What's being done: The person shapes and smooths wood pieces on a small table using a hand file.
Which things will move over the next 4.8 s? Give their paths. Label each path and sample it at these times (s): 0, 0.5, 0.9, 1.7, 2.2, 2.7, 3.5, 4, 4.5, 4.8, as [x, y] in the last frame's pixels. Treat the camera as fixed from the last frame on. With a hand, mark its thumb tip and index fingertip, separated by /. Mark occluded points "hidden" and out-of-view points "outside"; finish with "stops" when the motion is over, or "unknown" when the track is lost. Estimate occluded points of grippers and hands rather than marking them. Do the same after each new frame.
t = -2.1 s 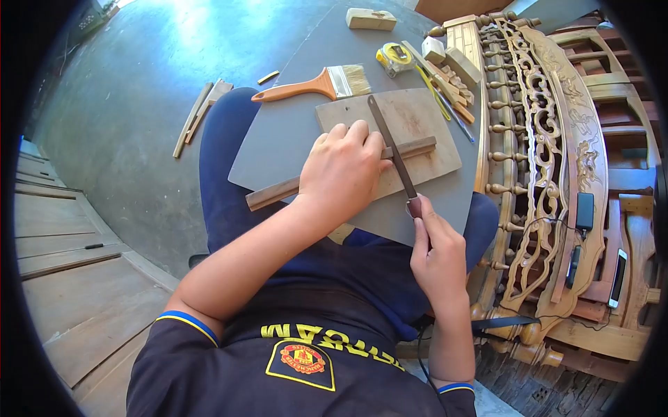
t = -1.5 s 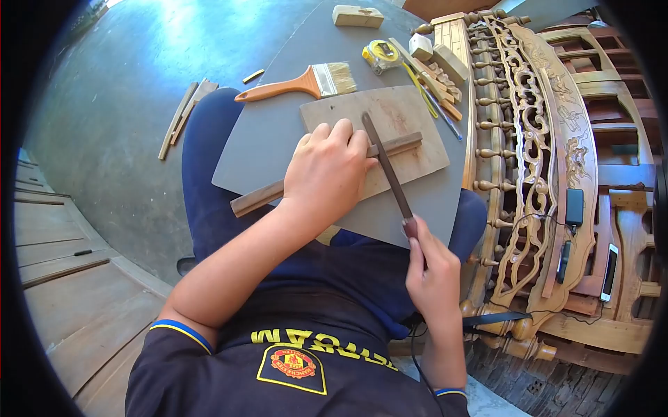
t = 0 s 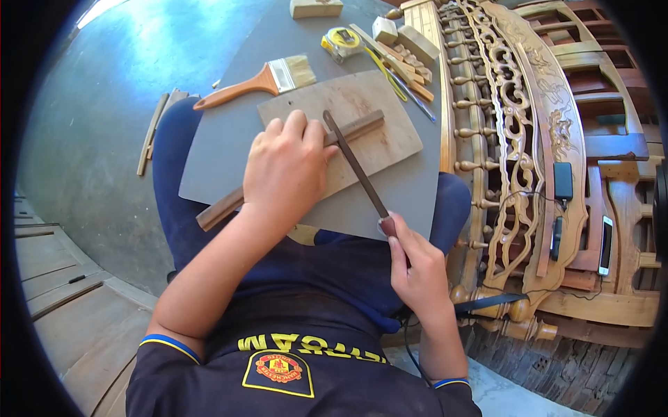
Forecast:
hand file with red-brown handle: [366, 185] [360, 168] [355, 159] [367, 181] [362, 174] [357, 162] [379, 200] [378, 195] [369, 188] [370, 185]
left hand: [329, 151]/[316, 140] [337, 160]/[327, 149] [337, 160]/[326, 149] [338, 164]/[328, 152] [340, 164]/[330, 151] [339, 161]/[328, 150] [337, 163]/[322, 153] [335, 163]/[320, 153] [330, 157]/[315, 146] [331, 156]/[313, 147]
right hand: [390, 239]/[391, 211] [380, 222]/[383, 195] [374, 210]/[377, 184] [387, 232]/[389, 206] [381, 223]/[383, 198] [378, 215]/[379, 189] [397, 243]/[397, 222] [398, 244]/[399, 220] [391, 241]/[392, 218] [391, 237]/[392, 215]

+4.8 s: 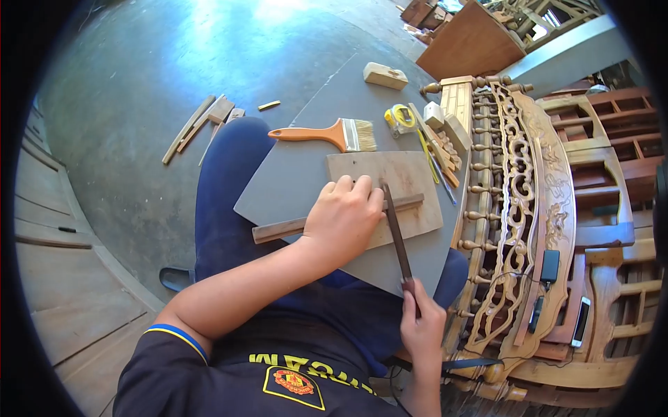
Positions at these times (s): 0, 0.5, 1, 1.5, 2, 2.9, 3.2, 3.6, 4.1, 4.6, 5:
long dark wooden strip: [338, 216] [339, 217] [342, 218] [356, 234] [360, 233] [351, 216] stops
hand file with red-brown handle: [400, 248] [400, 254] [403, 257] [406, 245] [408, 239] [401, 226] [407, 265] [408, 269] [406, 255] [406, 269] [404, 247]
left hand: [378, 218]/[366, 207] [373, 221]/[366, 209] [378, 221]/[372, 209] [391, 242]/[382, 230] [393, 243]/[386, 232] [388, 223]/[379, 210] stops
right hand: [407, 293]/[412, 276] [407, 298]/[409, 282] [409, 301]/[412, 286] [407, 287]/[411, 270] [410, 282]/[414, 265] [406, 270]/[409, 254] [409, 311]/[413, 295] [413, 311]/[415, 295] [412, 301]/[413, 285] [411, 309]/[413, 295] [409, 294]/[410, 280]

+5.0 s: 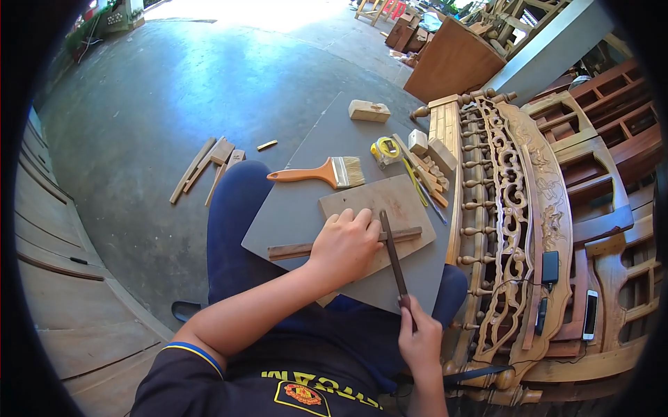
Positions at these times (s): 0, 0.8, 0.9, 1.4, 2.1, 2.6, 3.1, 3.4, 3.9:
hand file with red-brown handle: [397, 268] [394, 256] [393, 254] [395, 255] [403, 273] [401, 272] [400, 269] [404, 281] [401, 272]
right hand: [405, 310]/[405, 297] [404, 299]/[405, 286] [402, 295]/[403, 281] [403, 297]/[404, 282] [409, 312]/[410, 299] [410, 313]/[412, 298] [410, 308]/[408, 296] [413, 323]/[413, 311] [410, 312]/[410, 299]

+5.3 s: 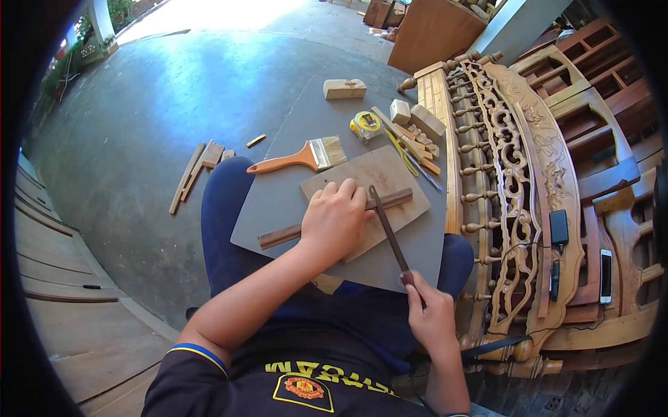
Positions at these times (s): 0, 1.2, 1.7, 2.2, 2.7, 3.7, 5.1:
long dark wooden strip: [335, 218] [342, 223] [344, 225] [343, 225] [344, 226] [346, 224] [350, 253]
hand file with red-brown handle: [395, 245] [383, 216] [389, 235] [395, 254] [394, 247] [386, 222] [414, 198]
left hand: [367, 215]/[357, 206] [372, 219]/[365, 209] [372, 220]/[364, 210] [372, 217]/[363, 207] [373, 221]/[364, 211] [374, 218]/[365, 208] [363, 259]/[361, 242]
right hand: [410, 286]/[409, 271] [397, 257]/[396, 243] [402, 276]/[405, 261] [407, 292]/[408, 280] [407, 284]/[408, 269] [398, 258]/[398, 246] [382, 265]/[378, 239]

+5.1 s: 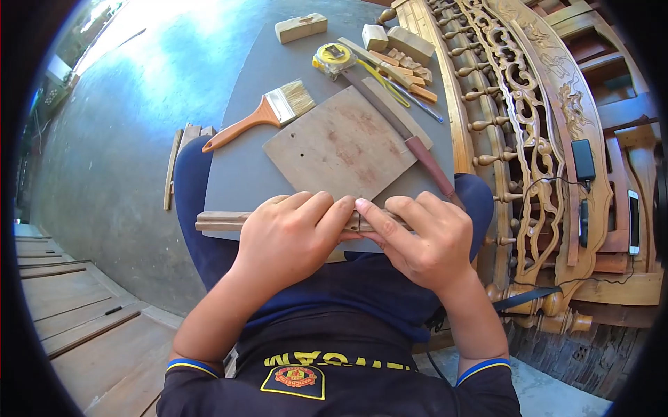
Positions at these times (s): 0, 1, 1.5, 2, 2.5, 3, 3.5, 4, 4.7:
long dark wooden strip: [329, 223] [310, 204] [318, 211] [311, 209] [310, 208] stops
paintbrush with orange handle: [263, 114] [263, 115] [326, 150] [431, 164] [419, 113] [435, 106] [397, 87] [376, 60] [410, 171]
left hand: [349, 227]/[342, 206] [216, 142]/[208, 130] [255, 215]/[236, 177] [328, 232]/[325, 202] [302, 207]/[300, 194] [298, 206]/[295, 192] stops
right hand: [375, 230]/[361, 201] [377, 229]/[367, 197] [371, 234]/[378, 192] [421, 160]/[426, 150] [409, 110]/[409, 106] [424, 89]/[422, 91] [379, 77]/[379, 78] [357, 51]/[360, 51] [391, 161]/[395, 154]

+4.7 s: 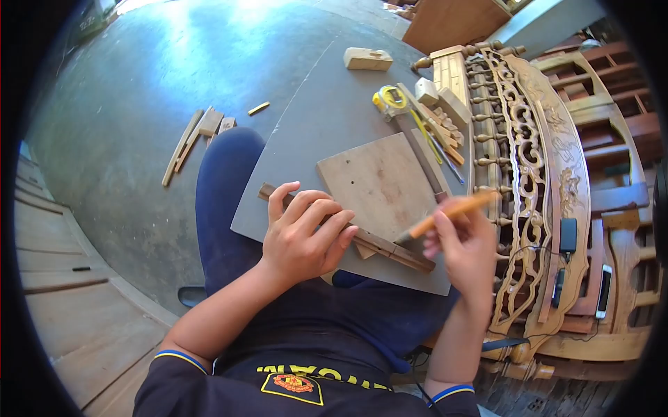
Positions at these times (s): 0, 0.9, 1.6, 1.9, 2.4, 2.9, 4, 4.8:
long dark wooden strip: [353, 231] [352, 231] [348, 230] [350, 230] [348, 230] [348, 230] [351, 228] [355, 209]
paintbrush with orange handle: [435, 221] [433, 160] [419, 124] [411, 119] [396, 159] [367, 153] [434, 269] [426, 259]
left hand: [348, 224]/[347, 217] [347, 223]/[344, 217] [344, 222]/[343, 216] [345, 222]/[345, 218] [342, 224]/[343, 219] [339, 227]/[342, 225] [360, 236]/[354, 219] [349, 218]/[343, 201]
right hand: [435, 212]/[438, 207] [431, 153]/[430, 150] [419, 116]/[417, 116] [411, 112]/[410, 114] [390, 151]/[394, 149] [363, 142]/[363, 138] [446, 261]/[445, 252] [423, 260]/[425, 253]

